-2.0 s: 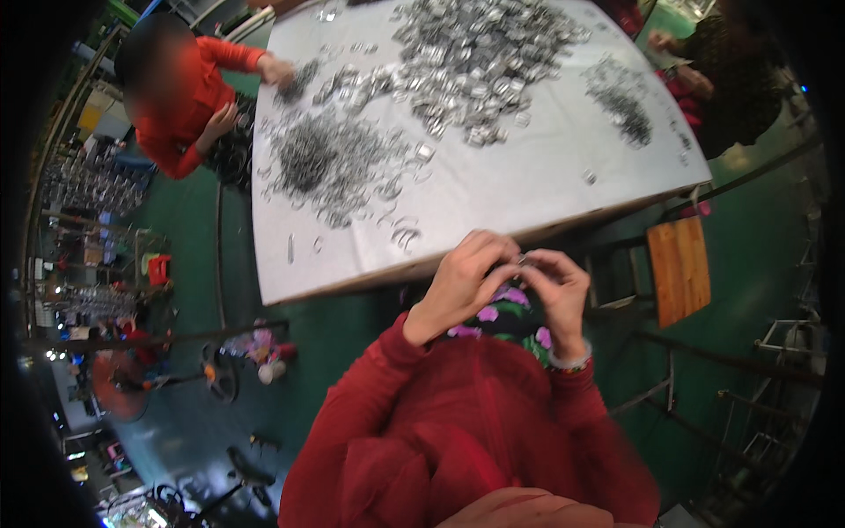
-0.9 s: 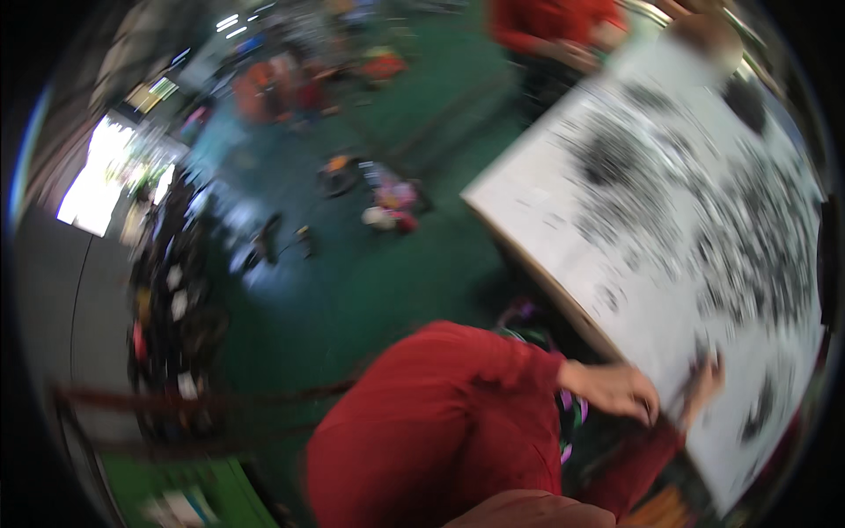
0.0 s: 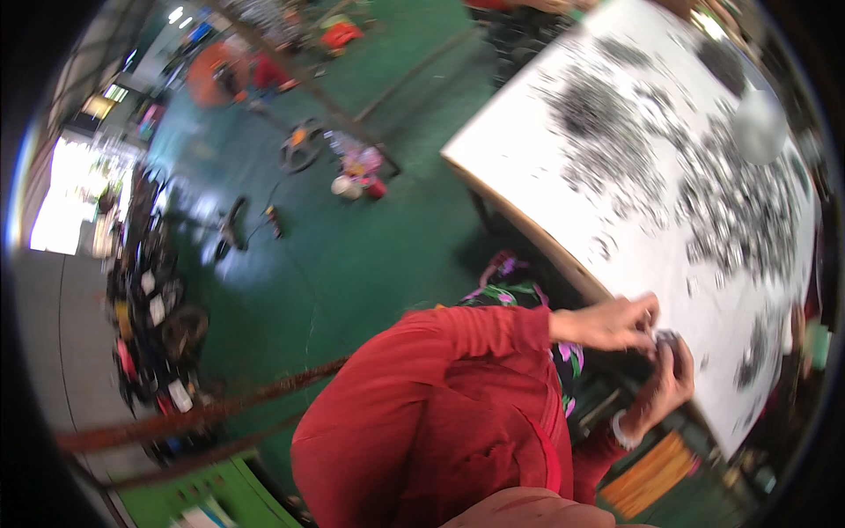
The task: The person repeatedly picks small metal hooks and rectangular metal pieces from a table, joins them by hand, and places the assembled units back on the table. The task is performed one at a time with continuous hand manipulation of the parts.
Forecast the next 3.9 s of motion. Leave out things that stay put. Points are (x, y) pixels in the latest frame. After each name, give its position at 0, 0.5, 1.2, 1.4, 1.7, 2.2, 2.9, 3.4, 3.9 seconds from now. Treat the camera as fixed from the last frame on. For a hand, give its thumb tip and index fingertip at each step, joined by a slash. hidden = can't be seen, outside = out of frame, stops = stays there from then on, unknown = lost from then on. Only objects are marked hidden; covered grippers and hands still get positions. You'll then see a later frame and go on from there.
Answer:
long chain of metal buckles and hooks: (655, 343) (624, 333) (619, 342) (606, 343) (615, 351) (644, 348) (645, 359) (653, 349) (640, 335)
rectangular metal buckle: hidden (696, 296) (696, 296) (696, 296) (696, 296) (696, 296) (698, 289) (668, 341) hidden
left hand: (649, 351)/(649, 328) (573, 154)/(570, 150) (599, 159)/(602, 160) (610, 172)/(609, 175) (613, 150)/(615, 147) (638, 346)/(643, 339) (637, 357)/(644, 354) (644, 347)/(650, 343) (636, 234)/(644, 226)
right hand: (667, 351)/(675, 340) (640, 360)/(652, 352) (632, 366)/(645, 358) (628, 368)/(641, 360) (628, 365)/(640, 356) (636, 352)/(647, 345) (695, 286)/(700, 285) (666, 348)/(675, 338) (649, 353)/(661, 345)

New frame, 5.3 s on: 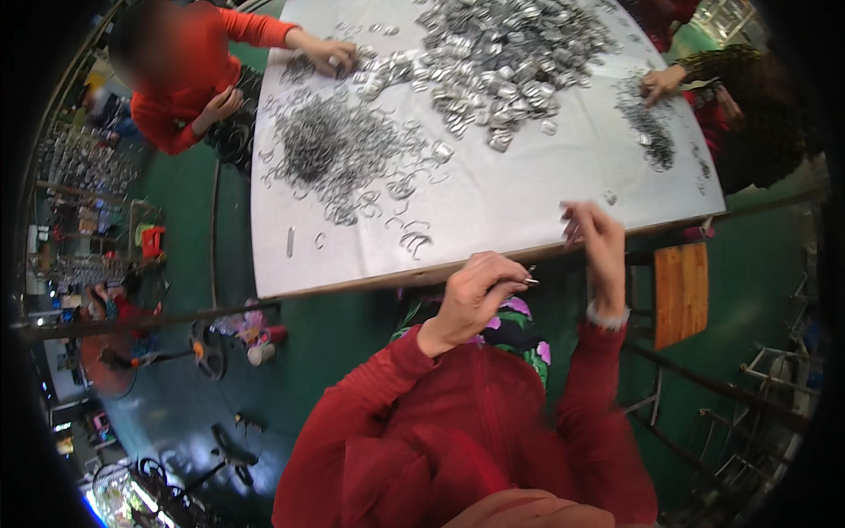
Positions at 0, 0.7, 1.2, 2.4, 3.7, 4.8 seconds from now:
long chain of metal buckles and hooks: (527, 280) (529, 300) (532, 302) (496, 273) (509, 286) (526, 272)
rectangular metal buckle: hidden (525, 141) (548, 172) (516, 259) hidden hidden
rectangular metal buckle: hidden hidden hidden (542, 183) hidden (532, 253)
left hand: (514, 282)/(519, 279) (521, 306)/(522, 298) (521, 306)/(523, 298) (450, 243)/(453, 229) (501, 281)/(504, 273) (513, 278)/(513, 271)
right hand: (568, 213)/(558, 207) (532, 151)/(535, 150) (549, 168)/(547, 157) (524, 266)/(522, 247) (514, 290)/(515, 276) (542, 261)/(541, 240)

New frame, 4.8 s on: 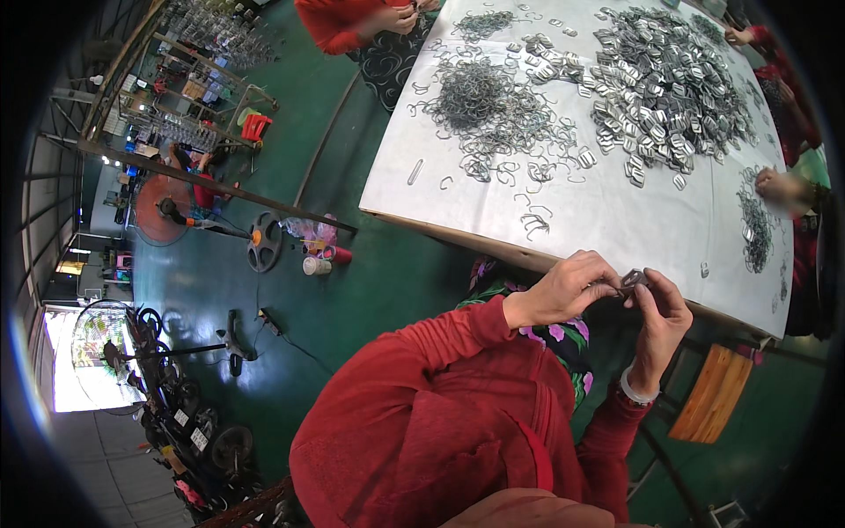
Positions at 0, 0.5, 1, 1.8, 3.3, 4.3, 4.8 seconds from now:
long chain of metal buckles and hooks: (622, 292) (599, 283) (607, 287) (613, 304) (604, 283) (603, 282) (628, 285)
left hand: (609, 292)/(612, 286) (548, 165)/(543, 161) (518, 129)/(520, 127) (612, 297)/(619, 288) (599, 286)/(602, 278) (560, 140)/(559, 138) (624, 280)/(625, 270)
right hand: (638, 289)/(645, 270) (624, 289)/(629, 276) (620, 293)/(625, 278) (619, 306)/(627, 295) (624, 282)/(633, 266) (627, 281)/(632, 263) (635, 289)/(643, 276)

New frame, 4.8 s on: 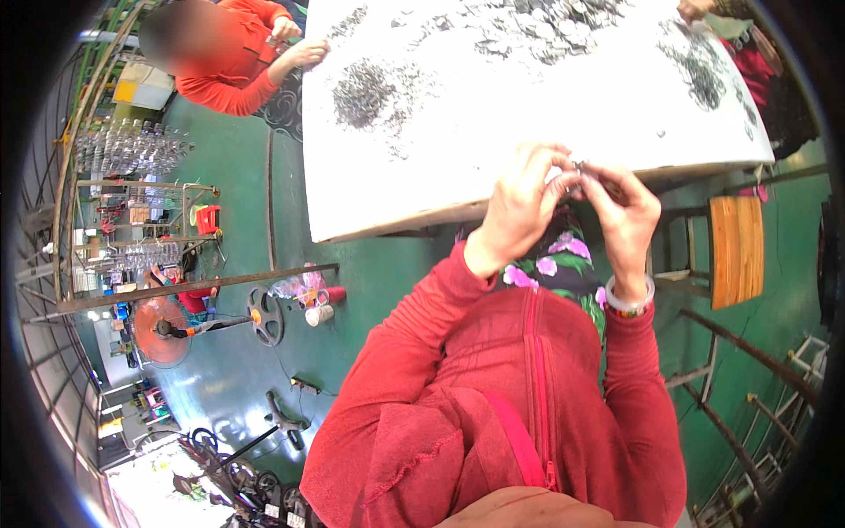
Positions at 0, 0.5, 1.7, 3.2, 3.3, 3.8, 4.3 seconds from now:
long chain of metal buckles and hooks: (576, 178) (572, 197) (571, 181) (540, 208) (541, 208) (544, 208) (551, 202)
small metal hook: hidden hidden hidden hidden hidden (416, 80) (557, 166)
left hand: (569, 175)/(564, 165) (560, 199)/(562, 193) (563, 191)/(559, 180) (422, 98)/(420, 94) (433, 94)/(428, 91) (417, 87)/(416, 81) (552, 177)/(552, 173)
right hand: (586, 178)/(587, 161) (588, 93)/(585, 114) (582, 171)/(576, 152) (573, 220)/(578, 207) (571, 221)/(576, 208) (567, 206)/(572, 193) (574, 190)/(574, 175)

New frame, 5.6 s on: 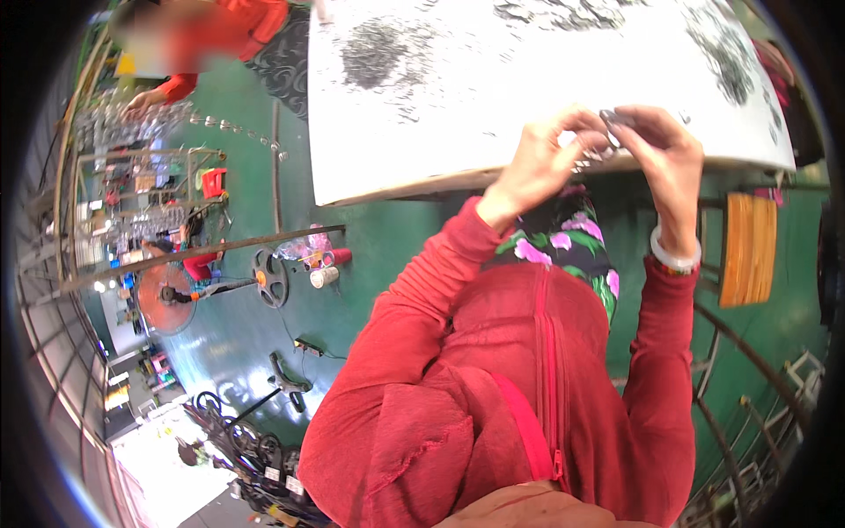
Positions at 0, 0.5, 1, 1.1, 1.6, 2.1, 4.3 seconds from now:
long chain of metal buckles and hooks: (594, 154) (592, 169) (596, 167) (597, 161) (626, 171) (751, 329) hidden
left hand: (598, 144)/(604, 142) (539, 120)/(537, 100) (482, 50)/(478, 48) (479, 43)/(475, 43) (649, 134)/(649, 126) unknown
right hand: (620, 129)/(618, 110) (621, 168)/(627, 151) (619, 175)/(625, 157) (623, 169)/(627, 150) (669, 160)/(672, 141) unknown

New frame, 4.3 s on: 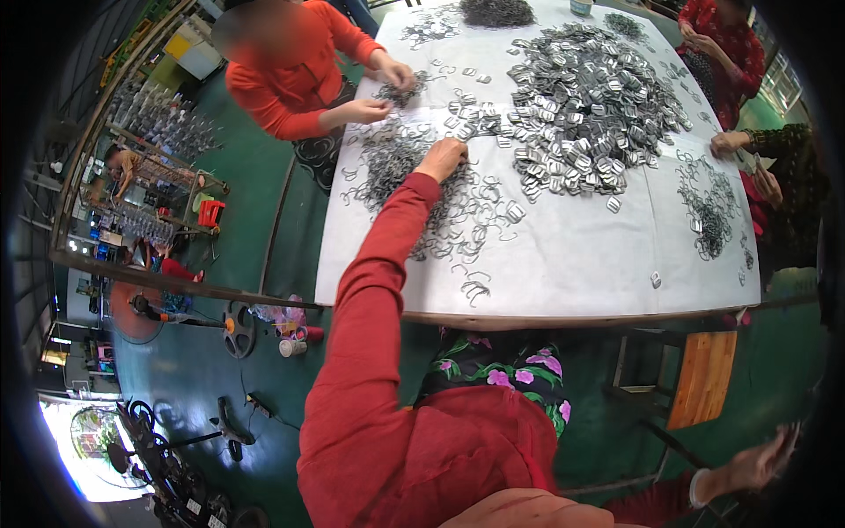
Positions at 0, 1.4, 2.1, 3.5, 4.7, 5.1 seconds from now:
short chain of metal buckles and hooks: hidden (553, 224) (546, 289) (604, 269) (590, 345) (575, 342)
left hand: (464, 159)/(463, 156) (522, 252)/(524, 251) (543, 286)/(546, 282) (468, 167)/(469, 165) (498, 206)/(499, 202) (562, 347)/(563, 343)
right hand: (783, 423)/(793, 402) (550, 233)/(553, 212) (576, 280)/(572, 269) (614, 271)/(620, 257) (599, 349)/(606, 335) (578, 349)/(584, 337)

